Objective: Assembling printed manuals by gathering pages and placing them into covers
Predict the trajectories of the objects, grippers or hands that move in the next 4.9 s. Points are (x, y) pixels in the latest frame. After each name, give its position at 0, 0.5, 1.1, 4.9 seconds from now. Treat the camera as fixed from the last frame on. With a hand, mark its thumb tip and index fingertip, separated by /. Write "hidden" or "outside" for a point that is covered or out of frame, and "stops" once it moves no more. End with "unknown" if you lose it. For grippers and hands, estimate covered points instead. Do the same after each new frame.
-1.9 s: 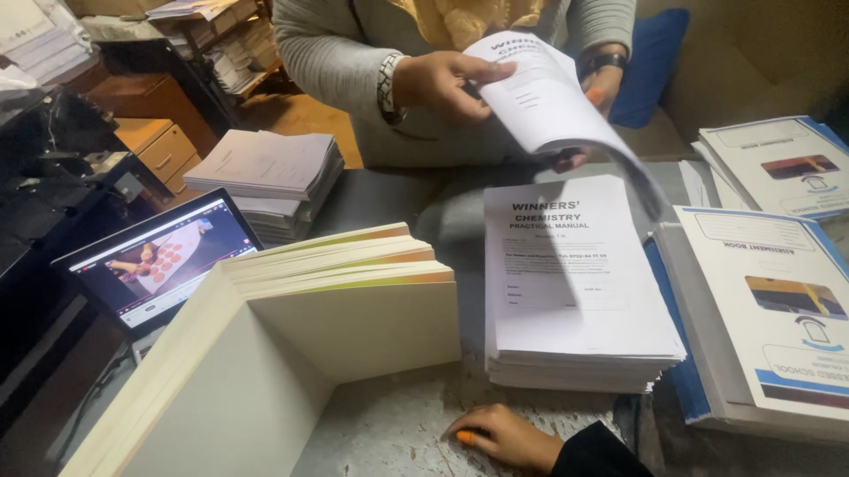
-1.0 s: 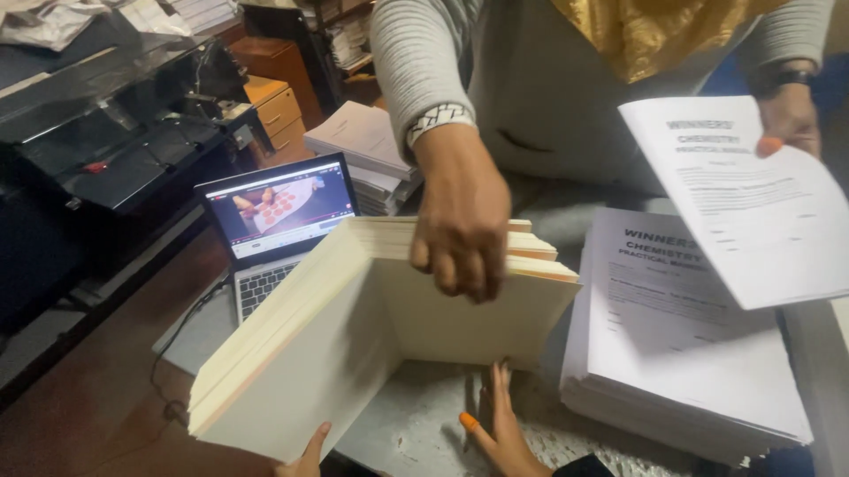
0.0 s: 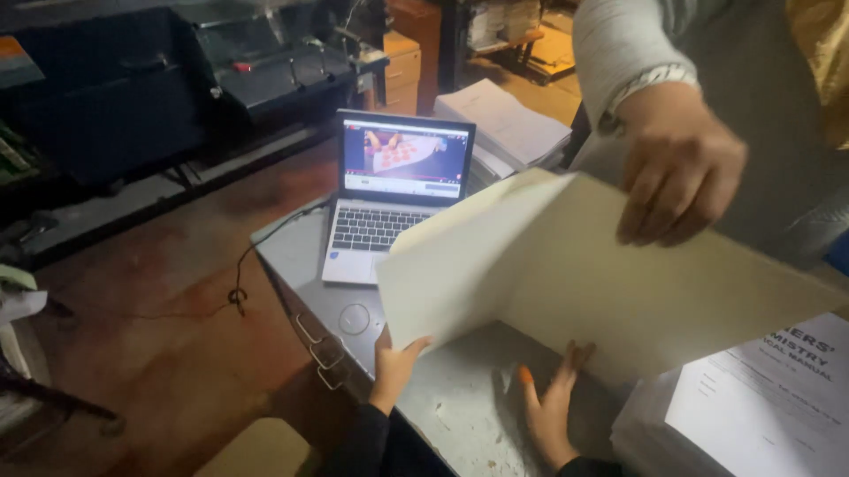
stack of folded cream covers: (484, 265) (500, 297) (578, 225) (608, 195)
left hand: (430, 337)/(413, 317) (446, 327)/(427, 303) (476, 284)/(459, 261) (394, 450)/(392, 458)
right hand: (525, 370)/(574, 342) (506, 352)/(554, 322) (526, 292)/(577, 272) outside

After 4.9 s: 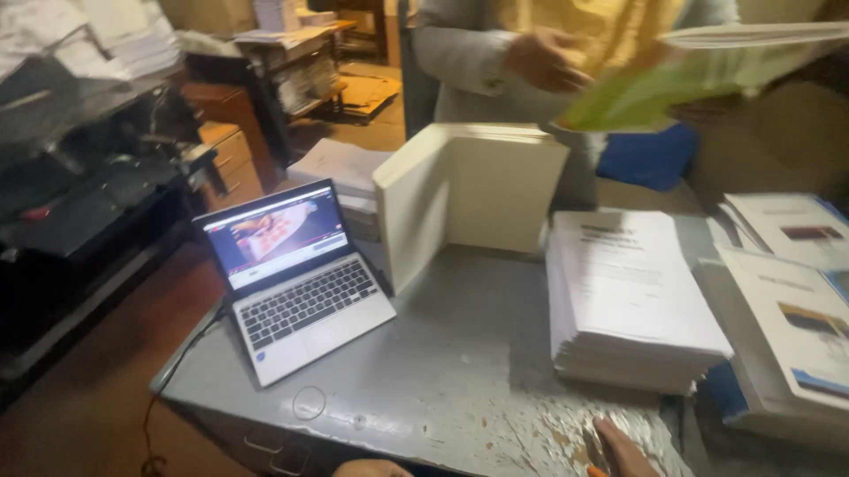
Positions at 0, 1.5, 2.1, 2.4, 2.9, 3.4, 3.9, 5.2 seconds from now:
yellow-green chemistry manual: (677, 80) (488, 336) (492, 343) (480, 385) (499, 412) (514, 389) (523, 385) (504, 197)
left hand: outside (448, 356)/(420, 344) (461, 353)/(443, 344) (453, 401)/(437, 380) (460, 442)/(447, 410) (459, 406)/(446, 386) (466, 397)/(454, 377) (425, 410)/(439, 406)
right hand: outside/(594, 422) (624, 457)/(619, 439) (631, 454)/(622, 437) (629, 451)/(621, 436) (572, 427)/(561, 383) (577, 407)/(588, 394) (580, 407)/(594, 388) (610, 434)/(599, 421)

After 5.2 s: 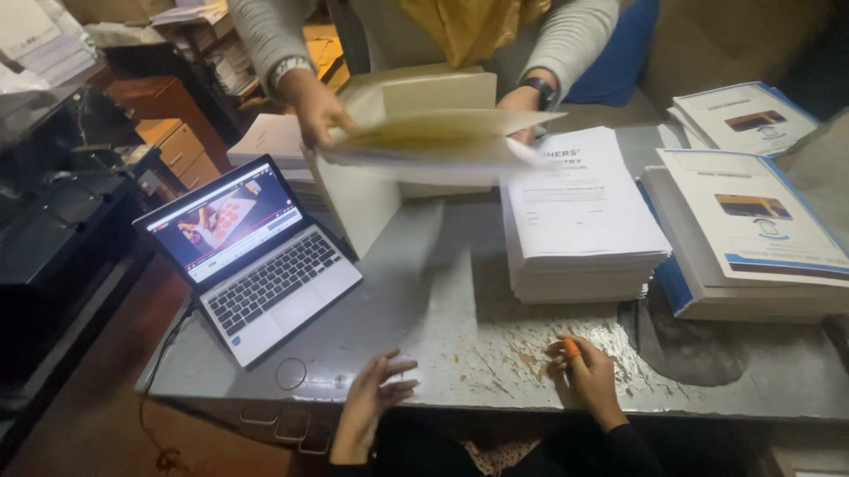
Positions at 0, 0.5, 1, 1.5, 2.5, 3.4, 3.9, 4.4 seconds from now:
yellow-green chemistry manual: (431, 139) (405, 181) (419, 245) (439, 259) (444, 241) (430, 246) (431, 233) (432, 284)
left hand: (383, 358)/(401, 353) (383, 366)/(397, 358) (372, 363)/(380, 355) (340, 366)/(351, 362) (356, 364)/(360, 361) stops

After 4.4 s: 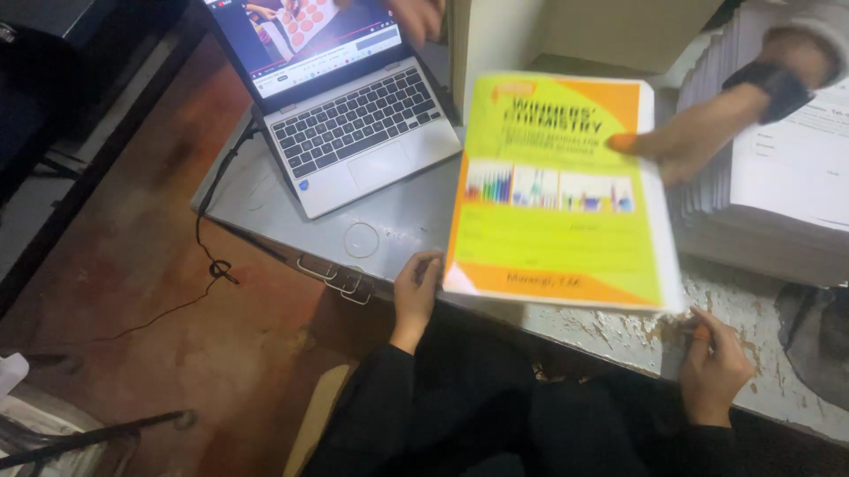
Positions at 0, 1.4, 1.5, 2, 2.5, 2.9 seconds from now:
yellow-green chemistry manual: (554, 192) (545, 228) (543, 227) (533, 225) (521, 222) (521, 222)
left hand: (437, 263)/(442, 257) (482, 262)/(468, 243) (476, 264)/(460, 235) (466, 262)/(453, 240) (432, 179)/(437, 149) (477, 162)/(481, 133)
right hand: (702, 322)/(694, 311) (602, 323)/(605, 292) (599, 326)/(600, 294) (588, 330)/(588, 294) (584, 327)/(582, 297) (581, 324)/(579, 290)

